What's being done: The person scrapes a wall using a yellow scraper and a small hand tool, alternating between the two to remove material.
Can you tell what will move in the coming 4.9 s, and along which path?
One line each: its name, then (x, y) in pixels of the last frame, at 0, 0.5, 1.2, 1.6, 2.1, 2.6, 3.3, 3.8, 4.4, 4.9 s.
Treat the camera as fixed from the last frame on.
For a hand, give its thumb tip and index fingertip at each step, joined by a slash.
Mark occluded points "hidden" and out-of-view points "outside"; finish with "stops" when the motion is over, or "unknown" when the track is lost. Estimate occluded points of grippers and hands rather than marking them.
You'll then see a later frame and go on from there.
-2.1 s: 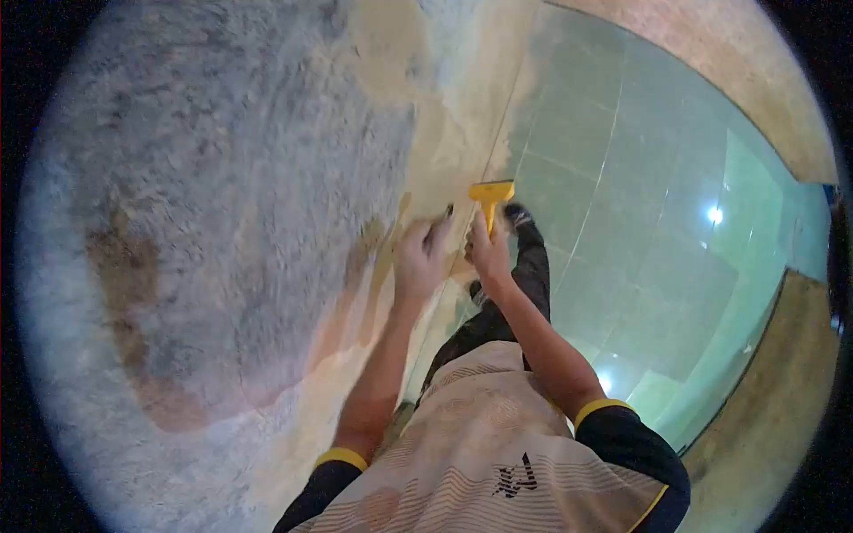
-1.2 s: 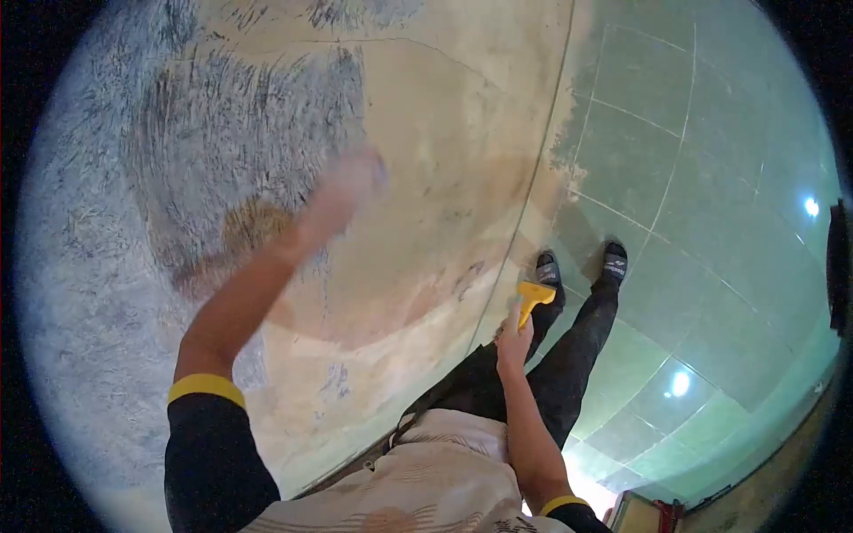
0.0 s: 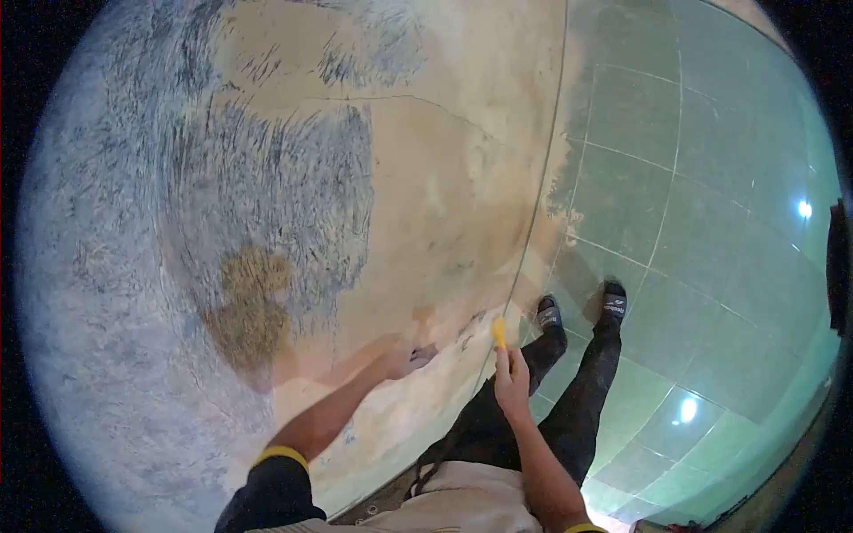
yellow scraper: (500, 334) (374, 236) (363, 236) (367, 207) (367, 212) (371, 208) (369, 212) (379, 175) (386, 166) (388, 152)
left hand: (429, 359)/(419, 358) (390, 255)/(399, 244) (357, 242)/(386, 225) (344, 226)/(384, 216) (349, 228)/(376, 217) (360, 226)/(373, 211) (373, 242)/(371, 228) (400, 201)/(389, 188) (406, 188)/(395, 174) (410, 172)/(400, 156)
right hand: (500, 352)/(500, 348) (378, 262)/(388, 231) (369, 249)/(377, 220) (370, 236)/(380, 207) (373, 226)/(383, 191) (377, 217)/(389, 186) (377, 214)/(385, 180) (385, 182)/(395, 153) (391, 174)/(401, 146) (395, 165)/(404, 137)

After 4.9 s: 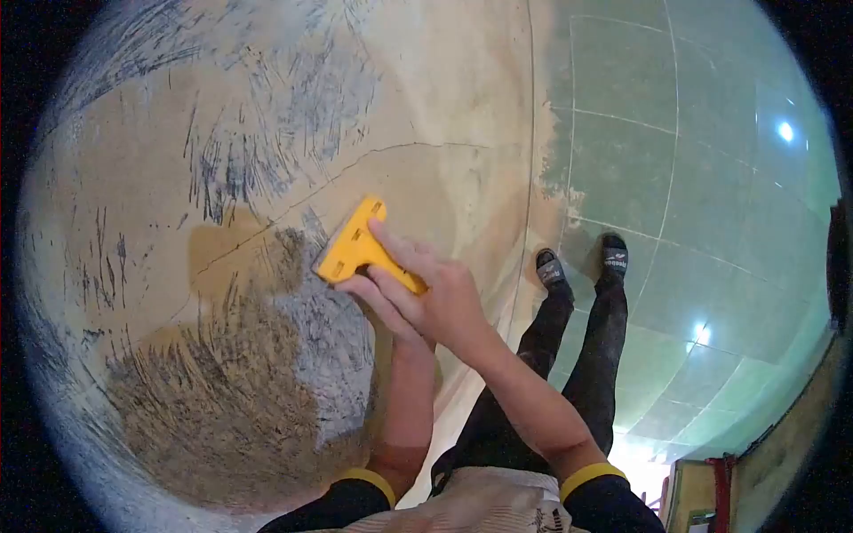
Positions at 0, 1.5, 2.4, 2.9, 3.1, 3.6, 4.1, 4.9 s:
yellow scraper: (361, 248) (365, 250) (363, 334) (371, 333) (367, 346) (357, 327) (352, 347) (346, 346)
left hand: (398, 254)/(378, 239) (362, 248)/(374, 218) (346, 340)/(376, 301) (337, 354)/(377, 311) (345, 370)/(386, 328) (383, 347)/(372, 339) (380, 347)/(373, 332) (377, 352)/(365, 338)
right hand: (383, 285)/(382, 233) (389, 262)/(387, 211) (383, 347)/(377, 301) (388, 364)/(385, 321) (387, 370)/(385, 329) (376, 365)/(372, 324) (375, 366)/(371, 323) (367, 369)/(362, 326)

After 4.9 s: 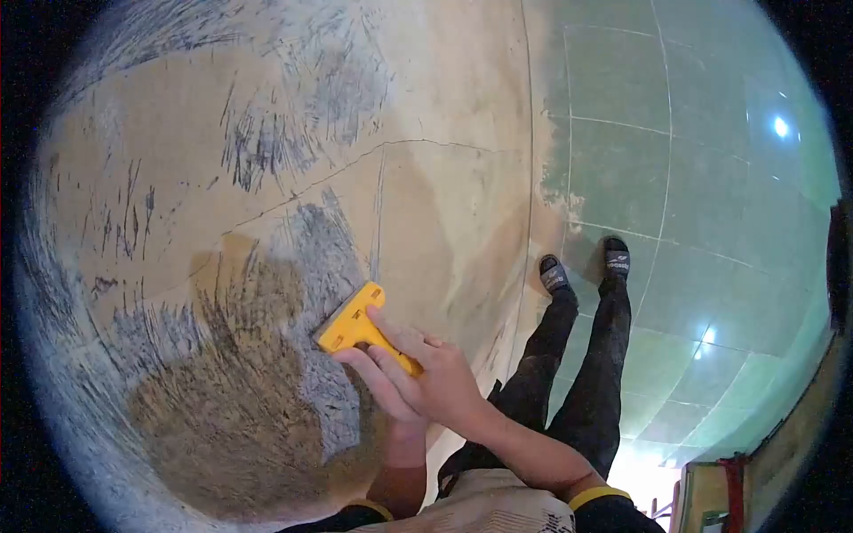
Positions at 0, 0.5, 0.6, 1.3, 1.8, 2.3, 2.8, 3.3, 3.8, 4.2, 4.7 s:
yellow scraper: (360, 326) (360, 303) (357, 329) (360, 308) (356, 329) (372, 351) (375, 345) (369, 334) (369, 347) (361, 312) (358, 309)
left hand: (390, 336)/(379, 318) (385, 331)/(368, 318) (384, 341)/(365, 327) (386, 349)/(372, 334) (379, 357)/(370, 341) (392, 360)/(384, 346) (413, 360)/(390, 359) (372, 364)/(379, 348) (383, 355)/(380, 341) (376, 345)/(367, 334) (363, 318)/(357, 299)
right hand: (381, 349)/(376, 305) (378, 338)/(376, 291) (379, 354)/(377, 309) (377, 350)/(377, 302) (375, 361)/(373, 317) (384, 372)/(384, 330) (394, 372)/(390, 334) (385, 363)/(383, 323) (386, 364)/(382, 326) (379, 351)/(376, 311) (375, 331)/(375, 287)

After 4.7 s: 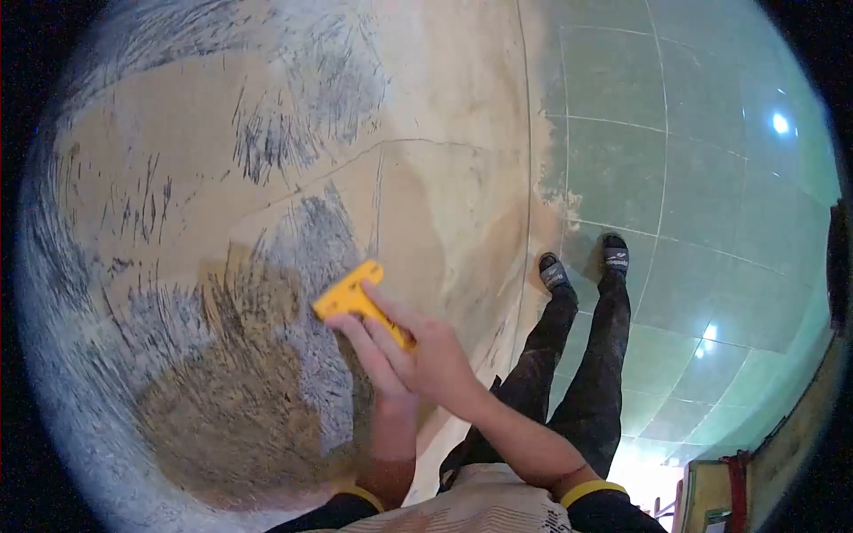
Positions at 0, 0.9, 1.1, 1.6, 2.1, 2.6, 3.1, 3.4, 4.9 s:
yellow scraper: (357, 300) (365, 278) (368, 261) (368, 231) (361, 246) (370, 195) (367, 189) (355, 272) (358, 237)
left hand: (363, 311)/(358, 292) (400, 305)/(370, 287) (373, 318)/(358, 305) (351, 260)/(370, 238) (355, 258)/(388, 234) (348, 220)/(381, 204) (345, 245)/(374, 218) (388, 278)/(371, 264) (372, 301)/(361, 284)
right hand: (372, 319)/(373, 277) (381, 303)/(382, 262) (382, 293)/(381, 254) (383, 266)/(382, 226) (377, 255)/(379, 217) (385, 216)/(388, 179) (383, 213)/(385, 179) (377, 287)/(374, 239) (374, 269)/(375, 230)

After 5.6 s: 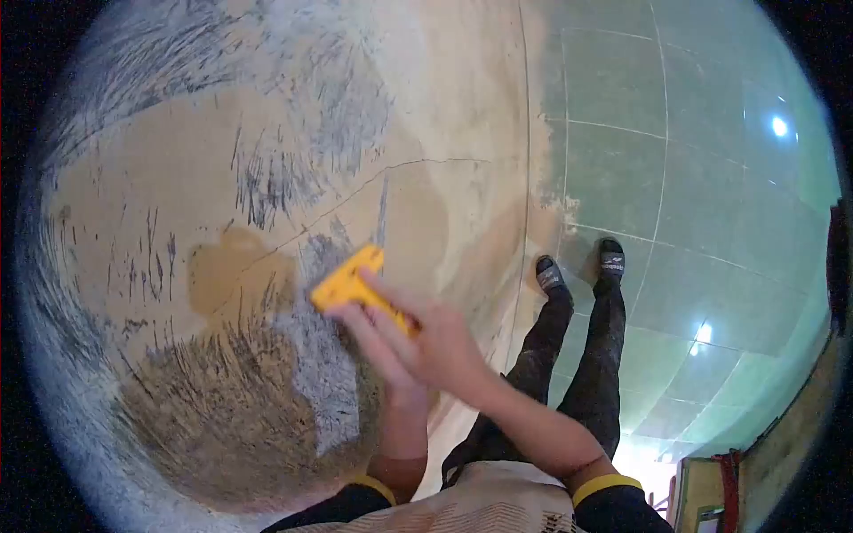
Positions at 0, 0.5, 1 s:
yellow scraper: (356, 286) (365, 242) (358, 282)
left hand: (357, 276)/(355, 262) (364, 279)/(360, 267) (343, 294)/(362, 271)
right hand: (376, 314)/(373, 272) (380, 272)/(380, 231) (377, 307)/(373, 268)

